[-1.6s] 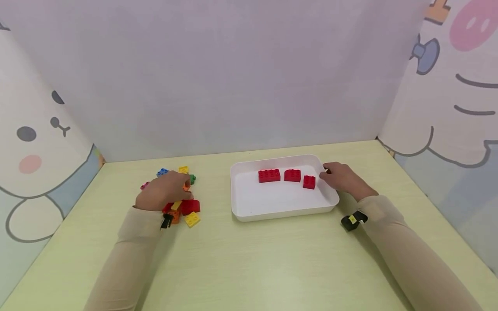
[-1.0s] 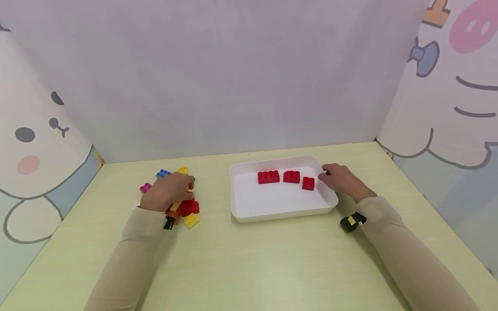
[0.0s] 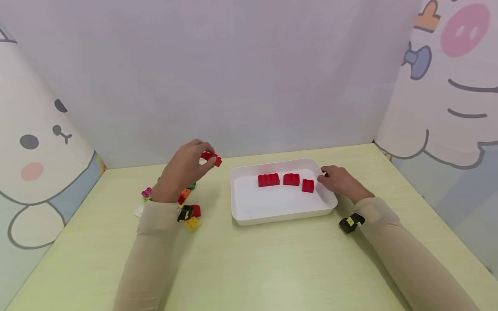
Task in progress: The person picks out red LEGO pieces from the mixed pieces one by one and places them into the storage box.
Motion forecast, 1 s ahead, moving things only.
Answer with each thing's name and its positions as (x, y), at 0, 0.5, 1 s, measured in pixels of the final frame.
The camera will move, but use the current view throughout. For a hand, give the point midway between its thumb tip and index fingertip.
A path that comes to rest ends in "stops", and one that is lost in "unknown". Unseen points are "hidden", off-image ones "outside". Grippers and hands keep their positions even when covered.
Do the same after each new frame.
red LEGO brick: (212, 158) (238, 147) (258, 140)
left hand: (222, 160) (246, 144) (267, 138)

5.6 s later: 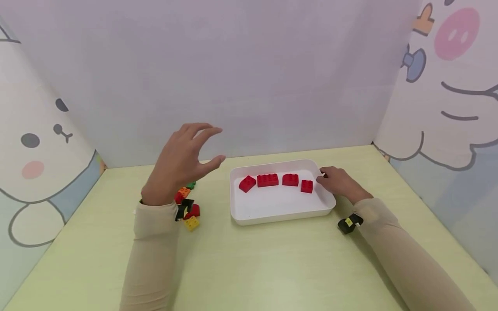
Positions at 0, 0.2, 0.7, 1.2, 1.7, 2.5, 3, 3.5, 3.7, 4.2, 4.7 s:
red sloped LEGO brick: (195, 210) (195, 210) (195, 210) (195, 210) (195, 210) (192, 209) (191, 209) (202, 193) (200, 193) (215, 178) (222, 171)
left hand: (229, 145) (219, 148) (217, 158) (200, 182) (203, 198) (199, 214) (199, 215) (211, 197) (210, 195) (225, 183) (231, 176)

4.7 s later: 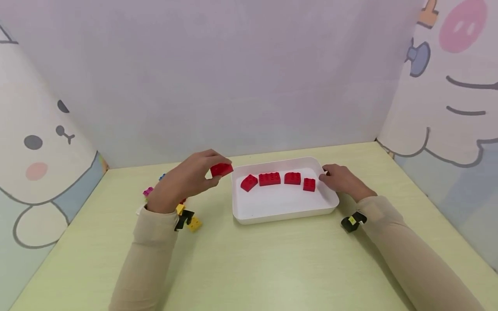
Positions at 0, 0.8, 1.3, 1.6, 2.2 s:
red sloped LEGO brick: (222, 169) (246, 161) (260, 155) (265, 153) (285, 150)
left hand: (232, 174) (256, 167) (269, 161) (274, 159) (292, 153)

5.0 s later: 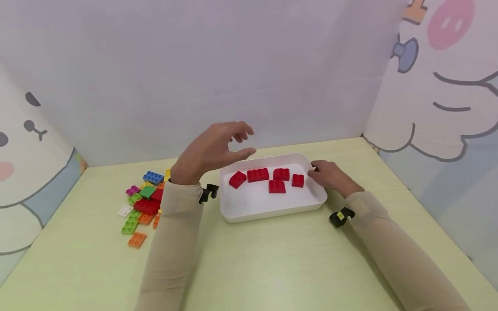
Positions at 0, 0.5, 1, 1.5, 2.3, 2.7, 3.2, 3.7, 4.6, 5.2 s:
red curved LEGO brick: (157, 194) (157, 194) (157, 194) (157, 194) (157, 194) (157, 194) (157, 194) (157, 194) (160, 192) (157, 175)
left hand: (259, 147) (256, 147) (225, 158) (207, 169) (194, 168) (180, 164) (169, 181) (170, 192) (171, 194) (173, 175)

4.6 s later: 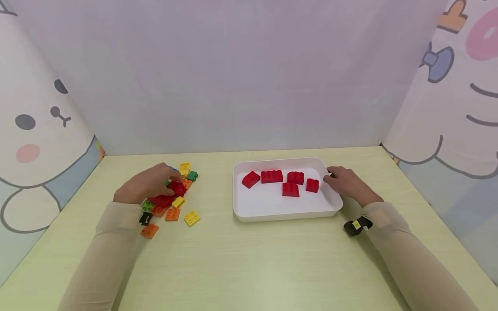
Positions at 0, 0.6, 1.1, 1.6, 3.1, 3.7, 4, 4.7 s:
red curved LEGO brick: (177, 187) (177, 170) (177, 169) (190, 166) (229, 158) (249, 160) (258, 163) (274, 162)
left hand: (185, 189) (188, 171) (188, 172) (201, 168) (240, 164) (259, 166) (267, 167) (284, 167)

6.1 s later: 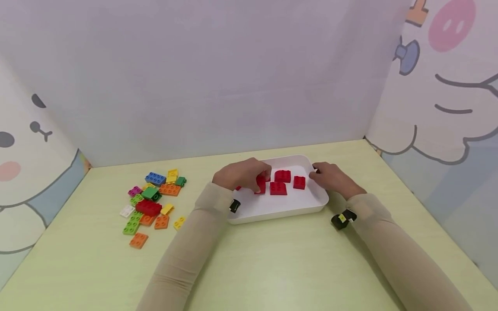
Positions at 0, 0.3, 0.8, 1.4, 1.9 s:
left hand: (269, 187) (268, 189) (268, 190) (269, 161) (258, 154)

